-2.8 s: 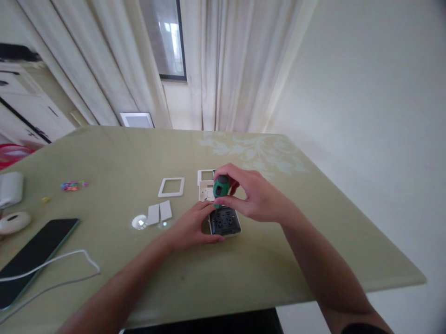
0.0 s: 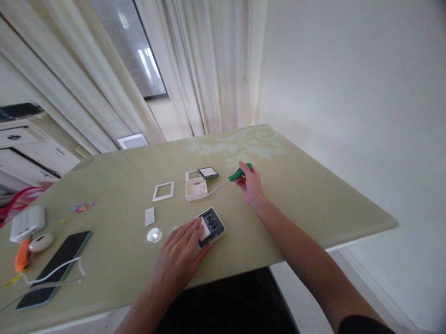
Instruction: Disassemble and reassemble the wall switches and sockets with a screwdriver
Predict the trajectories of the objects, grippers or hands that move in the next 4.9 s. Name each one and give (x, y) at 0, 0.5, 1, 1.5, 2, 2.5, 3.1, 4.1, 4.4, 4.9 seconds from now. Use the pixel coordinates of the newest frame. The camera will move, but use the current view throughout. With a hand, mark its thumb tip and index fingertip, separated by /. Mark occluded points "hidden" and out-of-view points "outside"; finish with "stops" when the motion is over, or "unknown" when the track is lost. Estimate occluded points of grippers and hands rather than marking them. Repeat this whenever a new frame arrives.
white switch box with dark mechanism: (209, 228) (207, 222) (205, 219) stops
white switch rocker: (203, 229) (202, 222) (198, 218) hidden hidden hidden hidden hidden hidden hidden
white switch rocker: (149, 216) (149, 216) (149, 216) (198, 217) (209, 214) (210, 212) stops
left hand: (207, 242)/(206, 229) (202, 235)/(205, 223) (157, 221)/(155, 209) (199, 223)/(194, 211) (210, 219)/(209, 214) (209, 217)/(211, 215) (210, 218)/(213, 216) (214, 219)/(214, 206) (213, 218)/(214, 208) (212, 214)/(216, 213)

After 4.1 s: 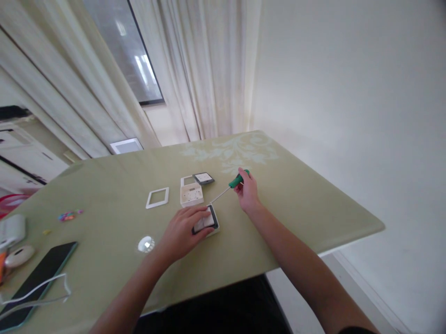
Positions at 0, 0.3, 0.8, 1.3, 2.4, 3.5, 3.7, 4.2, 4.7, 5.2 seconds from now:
green-handled screwdriver: (233, 184) (233, 183) (232, 184) (232, 184) (234, 184) (234, 184) (234, 184) (235, 183) (236, 182) (257, 162)
white switch box with dark mechanism: (205, 222) (204, 222) (203, 223) (203, 224) (206, 223) (204, 224) (204, 224) (204, 224) (207, 220) (246, 197)
white switch rocker: hidden hidden hidden hidden (201, 220) (198, 223) (198, 223) (198, 223) (201, 218) (242, 197)
white switch rocker: (209, 218) (208, 218) (209, 219) (209, 219) (209, 218) (208, 220) (208, 220) (208, 220) (211, 216) (249, 194)
white square switch frame: (157, 198) (157, 198) (157, 198) (157, 198) hidden (160, 203) (159, 206) (203, 221) (207, 217) (245, 195)
left hand: (210, 225)/(210, 213) (208, 225)/(210, 214) (208, 221)/(211, 219) (207, 222)/(205, 224) (211, 223)/(208, 208) (161, 207)/(152, 197) (163, 211)/(152, 204) (203, 234)/(197, 213) (207, 230)/(206, 206) (249, 207)/(242, 187)
right hand: (239, 167)/(237, 173) (240, 167)/(237, 172) (238, 168)/(235, 172) (237, 168)/(235, 171) (240, 168)/(238, 172) (242, 167)/(238, 171) (241, 167)/(238, 170) (242, 167)/(239, 171) (242, 165)/(240, 172) (272, 153)/(273, 163)

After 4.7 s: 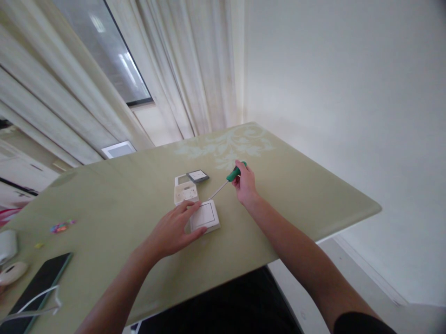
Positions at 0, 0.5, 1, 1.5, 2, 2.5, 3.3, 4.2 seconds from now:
green-handled screwdriver: (231, 176) (250, 154) (226, 162) (217, 170) (219, 171) (209, 178) (207, 184) (212, 198)
white switch box with dark mechanism: (204, 218) (242, 191) (257, 184) stops
white switch rocker: (199, 216) (238, 191) (244, 187) (251, 182) stops
white switch rocker: (208, 213) (244, 188) (251, 184) (258, 180) stops
white square switch frame: (203, 215) (241, 189) (257, 182) stops
white socket mounting box: (186, 193) (186, 193) (189, 193) (199, 220) stops
white socket with dark rim: (198, 176) (198, 176) (198, 176) (198, 176) (199, 179) (195, 210) (196, 204) (201, 222)
left hand: (204, 228)/(202, 204) (246, 201)/(238, 181) (199, 202)/(193, 179) (200, 200)/(194, 180) (201, 185)/(196, 174) (194, 223)/(187, 202) (195, 225)/(180, 194) (192, 240)/(191, 206)
right hand: (236, 159)/(234, 166) (263, 143)/(266, 155) (229, 163)/(241, 168) (221, 170)/(233, 174) (222, 169)/(232, 173) (205, 183)/(204, 186) (195, 207)/(201, 187) (209, 246)/(204, 210)

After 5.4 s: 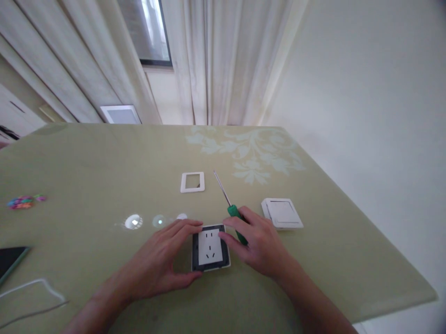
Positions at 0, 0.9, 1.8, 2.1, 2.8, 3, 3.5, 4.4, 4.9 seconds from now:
green-handled screwdriver: (233, 212) (233, 206) (237, 204) stops
small metal screw: hidden hidden hidden (187, 176) (200, 215) (199, 238) (198, 247) (199, 255) (200, 256)
left hand: (195, 270)/(203, 231) (198, 184)/(194, 181) (187, 176)/(190, 177) (189, 175)/(187, 176) (195, 209)/(197, 212) (195, 230)/(201, 234) (194, 241)/(202, 246) (196, 254)/(202, 257) (197, 255)/(203, 259)
right hand: (221, 232)/(223, 226) (224, 223)/(221, 220) (229, 217)/(225, 216) (229, 217)/(224, 215) (231, 218)/(225, 215) (230, 219)/(224, 214) stops

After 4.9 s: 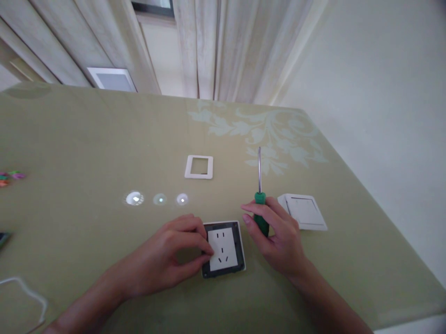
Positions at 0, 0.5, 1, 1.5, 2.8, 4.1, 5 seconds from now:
small metal screw: (210, 255) (209, 248) (206, 247) (206, 247) (206, 247) (207, 250) (206, 253)
left hand: (207, 255)/(214, 260) (206, 248)/(209, 253) (210, 261)/(215, 239) (208, 275)/(221, 225) (208, 278)/(218, 230) (205, 247)/(209, 250) (213, 273)/(222, 227)

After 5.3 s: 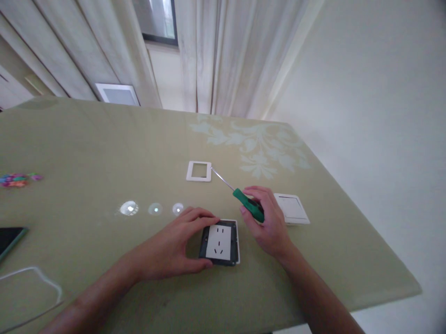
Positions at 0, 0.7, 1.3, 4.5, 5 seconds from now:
green-handled screwdriver: (240, 196) (253, 175) (254, 177) (221, 226) (225, 226)
left hand: (209, 264)/(223, 224) (215, 266)/(224, 223) (215, 267)/(220, 221) (218, 273)/(223, 227) (210, 269)/(217, 229)
right hand: (245, 207)/(244, 194) (235, 178)/(262, 141) (237, 185)/(257, 144) (200, 244)/(207, 208) (212, 221)/(215, 205)

